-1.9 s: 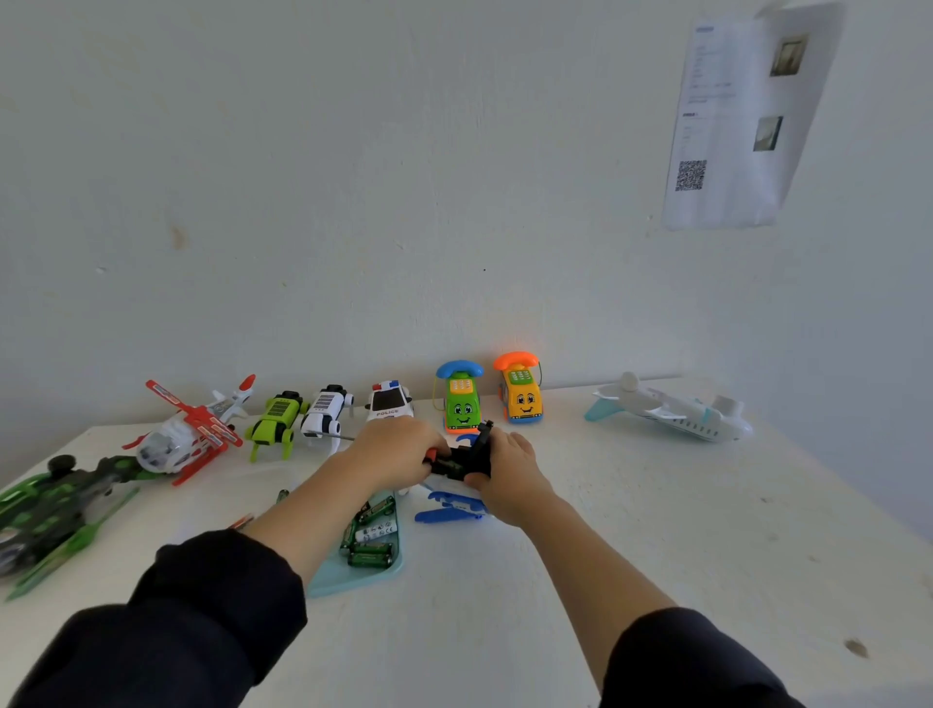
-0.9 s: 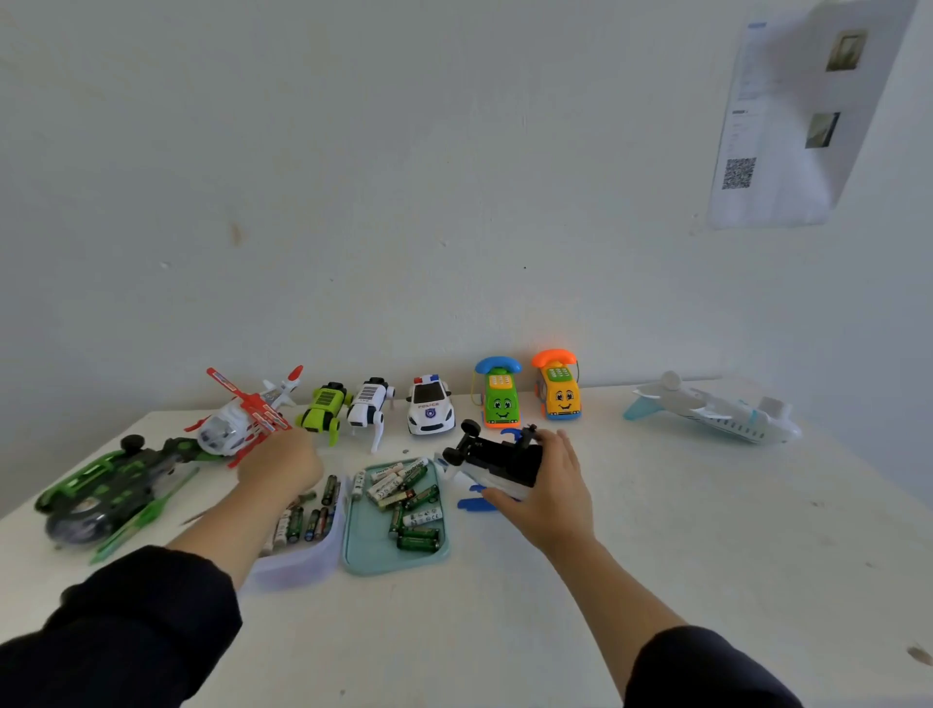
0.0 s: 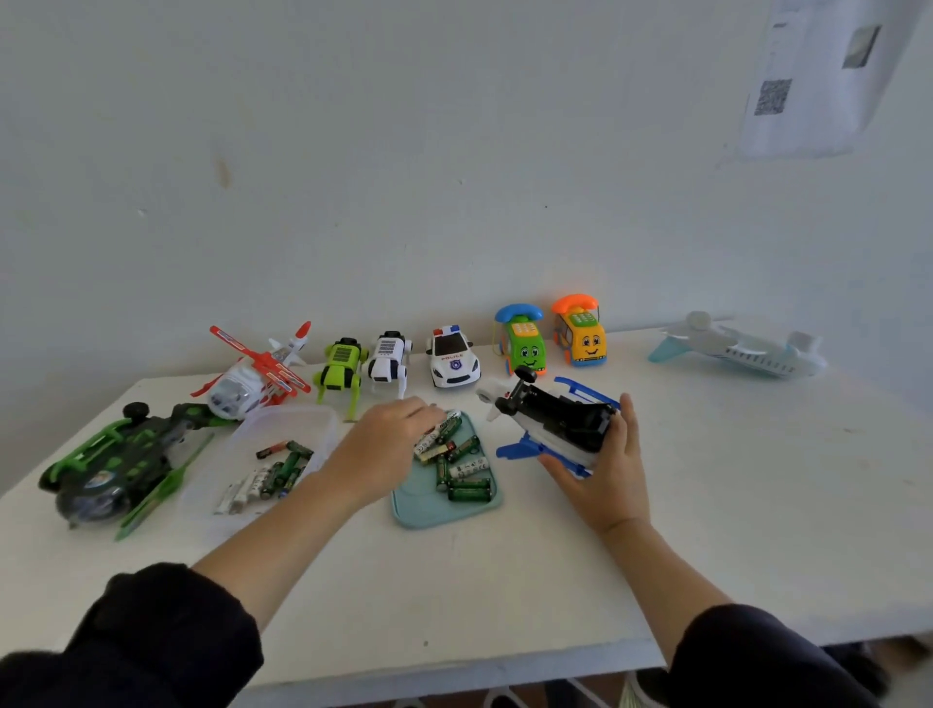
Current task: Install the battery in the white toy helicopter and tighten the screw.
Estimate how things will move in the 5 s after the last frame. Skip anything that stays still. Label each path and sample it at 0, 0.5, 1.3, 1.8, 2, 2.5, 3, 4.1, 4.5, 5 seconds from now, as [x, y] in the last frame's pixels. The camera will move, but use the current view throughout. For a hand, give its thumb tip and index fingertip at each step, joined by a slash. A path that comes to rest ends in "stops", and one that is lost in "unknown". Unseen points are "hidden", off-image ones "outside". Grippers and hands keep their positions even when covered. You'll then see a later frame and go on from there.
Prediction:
white and blue toy helicopter: [557, 425] [552, 423] [560, 419] [562, 417] [566, 421] [568, 421] [569, 418] [573, 415] [571, 412] [568, 409]
red-handled screwdriver: [335, 461] [370, 461] [377, 462] stops
green and gold battery: hidden hidden [443, 450] [522, 390] [542, 395] hidden hidden hidden [563, 402] [560, 400]
left hand: [399, 434]/[442, 407] [369, 493]/[382, 485] [433, 445]/[433, 438] [507, 385]/[504, 379] [536, 392]/[538, 389] [532, 397]/[528, 401] [539, 402]/[534, 398] [542, 376]/[494, 378] [551, 385]/[526, 367] [549, 378]/[525, 366]

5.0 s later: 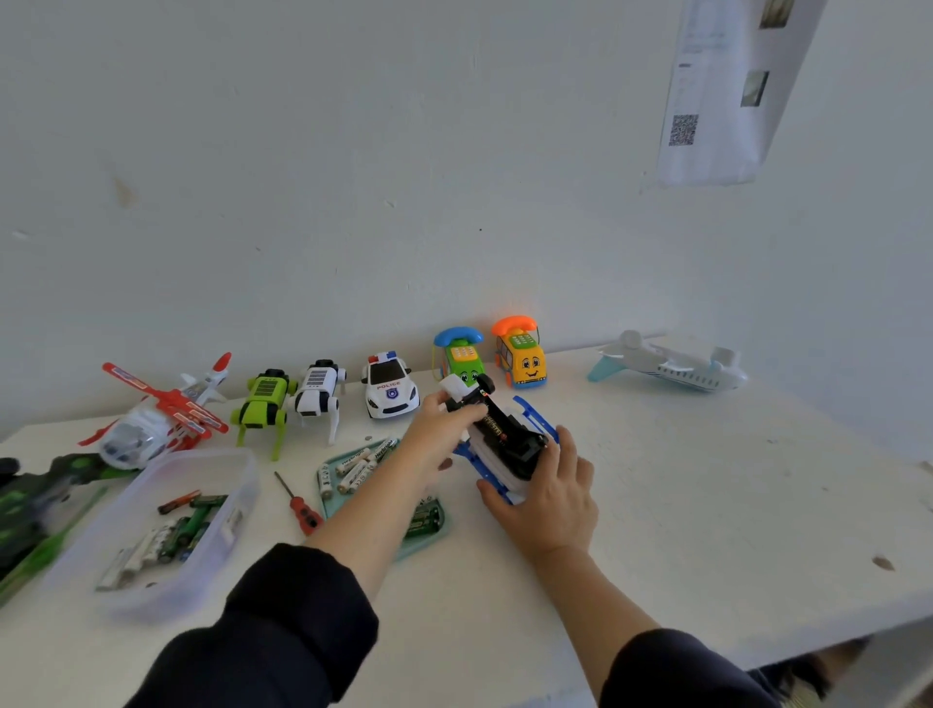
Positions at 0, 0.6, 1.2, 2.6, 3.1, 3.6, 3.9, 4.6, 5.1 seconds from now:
green battery: hidden [414, 473] [473, 413] [488, 427] [496, 432] [498, 421] [499, 414] hidden hidden
green battery: hidden hidden hidden hidden [473, 403] [485, 414] [492, 421] hidden hidden
left hand: [484, 405]/[461, 393] [404, 473]/[417, 446] [476, 412]/[468, 403] [376, 455]/[378, 460] [473, 400]/[480, 389] [518, 423]/[522, 425] [511, 427]/[492, 383] [474, 353]/[484, 388] [496, 415]/[479, 401]
right hand: [474, 495]/[536, 441] [478, 492]/[526, 427] [475, 494]/[526, 421] [487, 474]/[549, 410] [489, 477]/[549, 413] [488, 475]/[543, 415] [489, 475]/[537, 422] [506, 468]/[518, 421] [499, 476]/[513, 426]

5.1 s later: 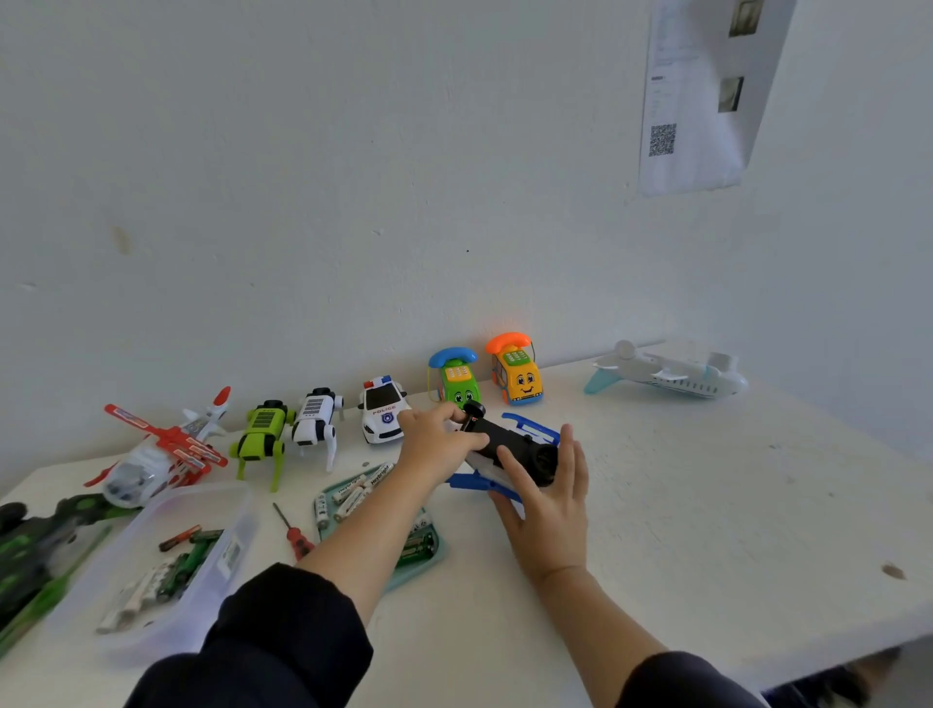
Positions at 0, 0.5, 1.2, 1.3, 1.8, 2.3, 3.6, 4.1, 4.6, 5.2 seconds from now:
white and blue toy helicopter: [509, 453] [481, 462] [487, 454] [484, 455] [490, 453] [491, 451] [491, 458] [482, 460] [496, 479] [493, 482]
red-handled screwdriver: [296, 537] [296, 537] [318, 386] [361, 382] [410, 389] [416, 386] [435, 387] [437, 380] [450, 366] [435, 370]
left hand: [485, 436]/[469, 422] [344, 464]/[343, 463] [333, 385]/[318, 369] [366, 374]/[344, 341] [418, 385]/[399, 352] [423, 382]/[405, 349] [444, 386]/[436, 337] [455, 367]/[444, 345] [480, 338]/[464, 317] [450, 329]/[428, 333]
right hand: [493, 498]/[502, 446] [512, 497]/[482, 456] [512, 504]/[485, 451] [512, 507]/[483, 451] [508, 513]/[484, 450] [517, 501]/[489, 447] [507, 505]/[481, 452] [527, 496]/[489, 438] [467, 450]/[468, 432] [478, 435]/[471, 427]

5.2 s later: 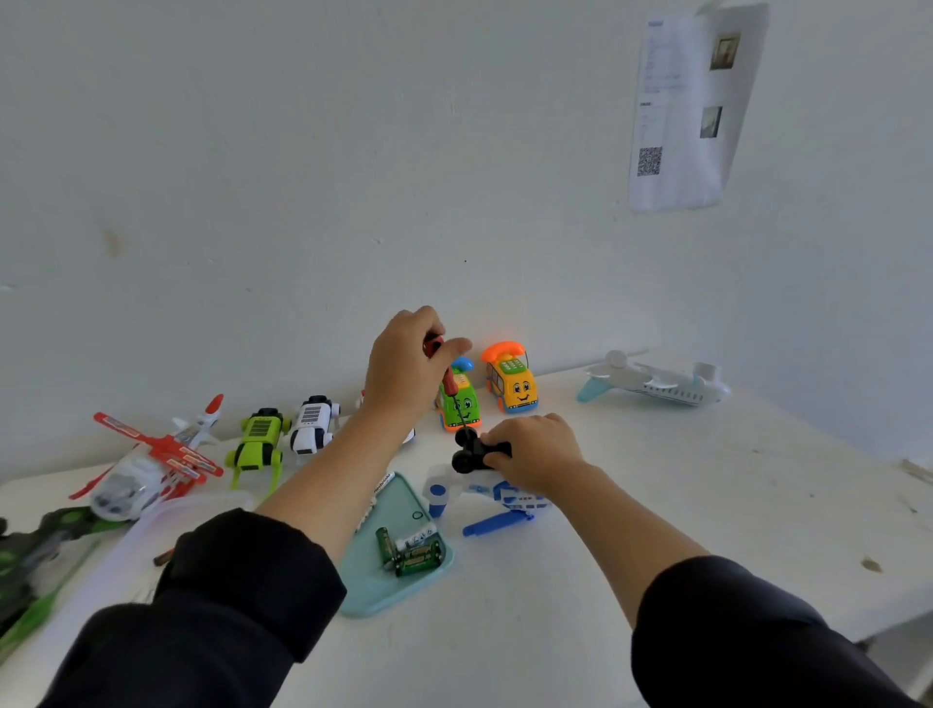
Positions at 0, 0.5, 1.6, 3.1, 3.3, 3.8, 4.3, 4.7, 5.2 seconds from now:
red-handled screwdriver: [449, 378] [466, 376] [472, 375] [459, 373] [453, 375] [463, 375] [448, 379] [445, 379] [439, 397]
left hand: [462, 339]/[441, 342] [485, 343]/[477, 317] [475, 339]/[475, 335] [467, 341]/[455, 341] [456, 336]/[443, 339] [475, 342]/[460, 337] [454, 339]/[440, 345] [457, 360]/[445, 333] [443, 381]/[428, 356]

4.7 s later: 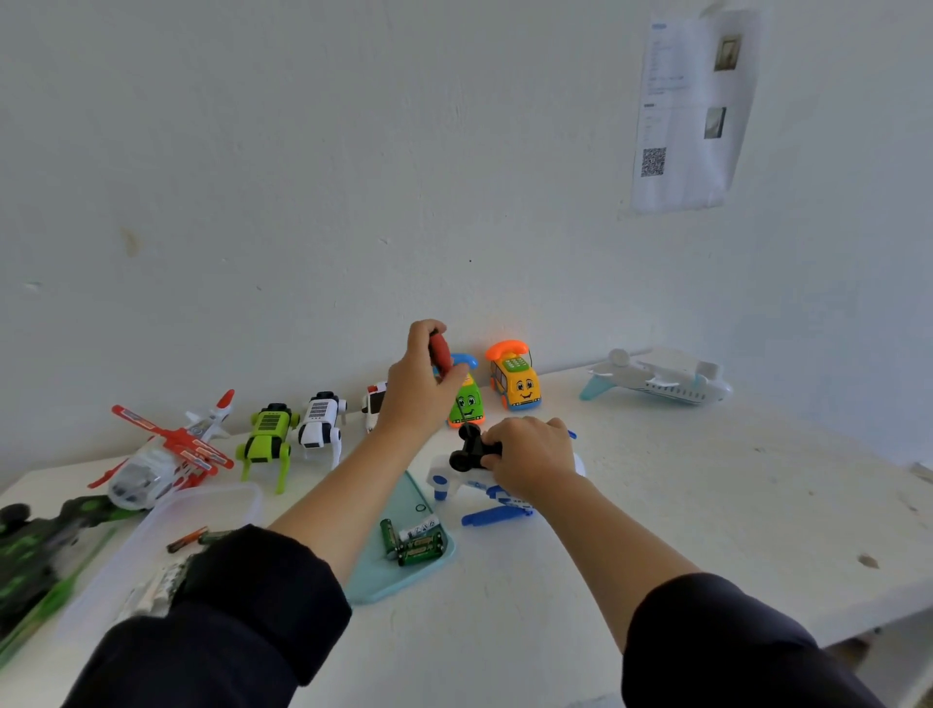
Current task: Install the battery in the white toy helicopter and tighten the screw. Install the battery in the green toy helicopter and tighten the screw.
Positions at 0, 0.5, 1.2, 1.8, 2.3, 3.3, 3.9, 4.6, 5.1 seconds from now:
white and blue toy helicopter: [499, 482] [503, 475] [524, 463] [541, 433] [571, 386] [592, 377] [593, 367] stops
red-handled screwdriver: [448, 374] [441, 391] [269, 558] hidden hidden hidden hidden [282, 576] [282, 576]
green toy helicopter: [32, 562] [32, 562] [32, 562] [32, 562] hidden hidden hidden hidden outside
white toy airplane with light blue tail: [659, 380] [659, 380] [659, 380] [659, 380] [659, 380] [682, 385] [702, 395] stops
left hand: [459, 355]/[448, 329] [445, 376]/[432, 351] [280, 524]/[272, 499] [543, 443]/[525, 390] [603, 372]/[565, 353] [625, 353]/[590, 345] [611, 326]/[602, 334] [323, 411]/[311, 421] [44, 581]/outside
right hand: [486, 446]/[480, 438] [491, 441]/[490, 418] [523, 431]/[520, 409] [557, 410]/[569, 405] [694, 406]/[703, 366] [680, 369]/[666, 370] [678, 346]/[662, 351] [449, 444]/[443, 450] [391, 472]/[418, 469]

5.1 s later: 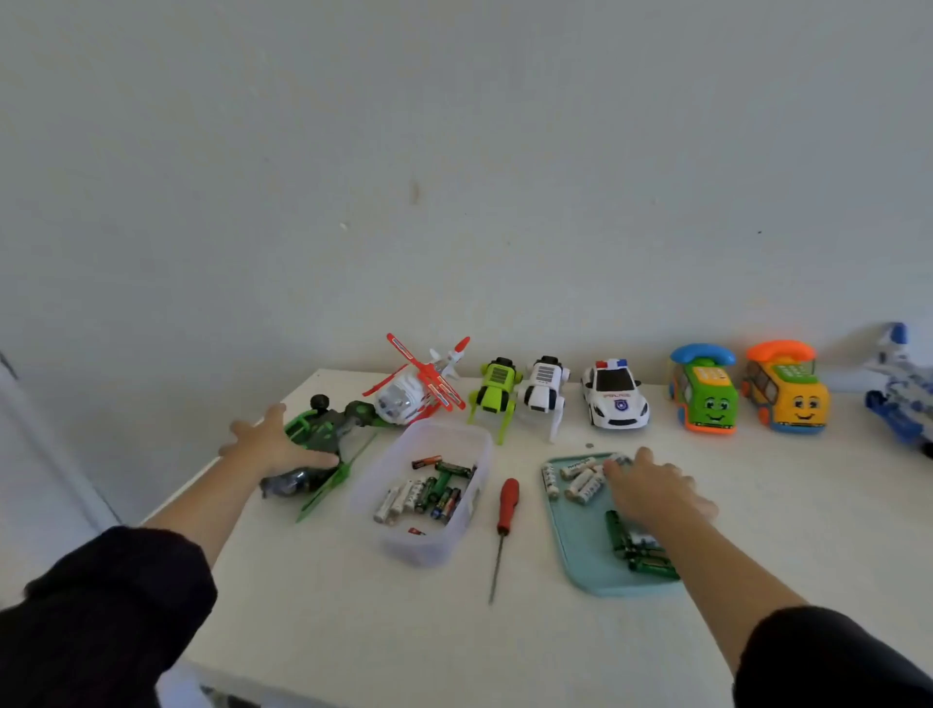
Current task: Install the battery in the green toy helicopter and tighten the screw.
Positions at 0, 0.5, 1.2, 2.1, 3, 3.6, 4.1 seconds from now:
red-handled screwdriver: [503, 528] [503, 528] [503, 528] hidden [719, 334] [793, 388] [792, 395]
green toy helicopter: [311, 450] [255, 439] [610, 381] outside outside outside outside
left hand: [335, 461]/[279, 410] [300, 443]/[272, 408] [591, 378]/[553, 370] [565, 478]/[555, 476] [716, 325]/[703, 293] [777, 368]/[773, 331] [778, 375]/[763, 338]
right hand: [618, 462]/[644, 466] [627, 458]/[662, 471] [745, 418]/[727, 430] [786, 518]/[850, 495] [816, 524]/[804, 471] [830, 531]/[833, 488] [824, 527]/[825, 487]

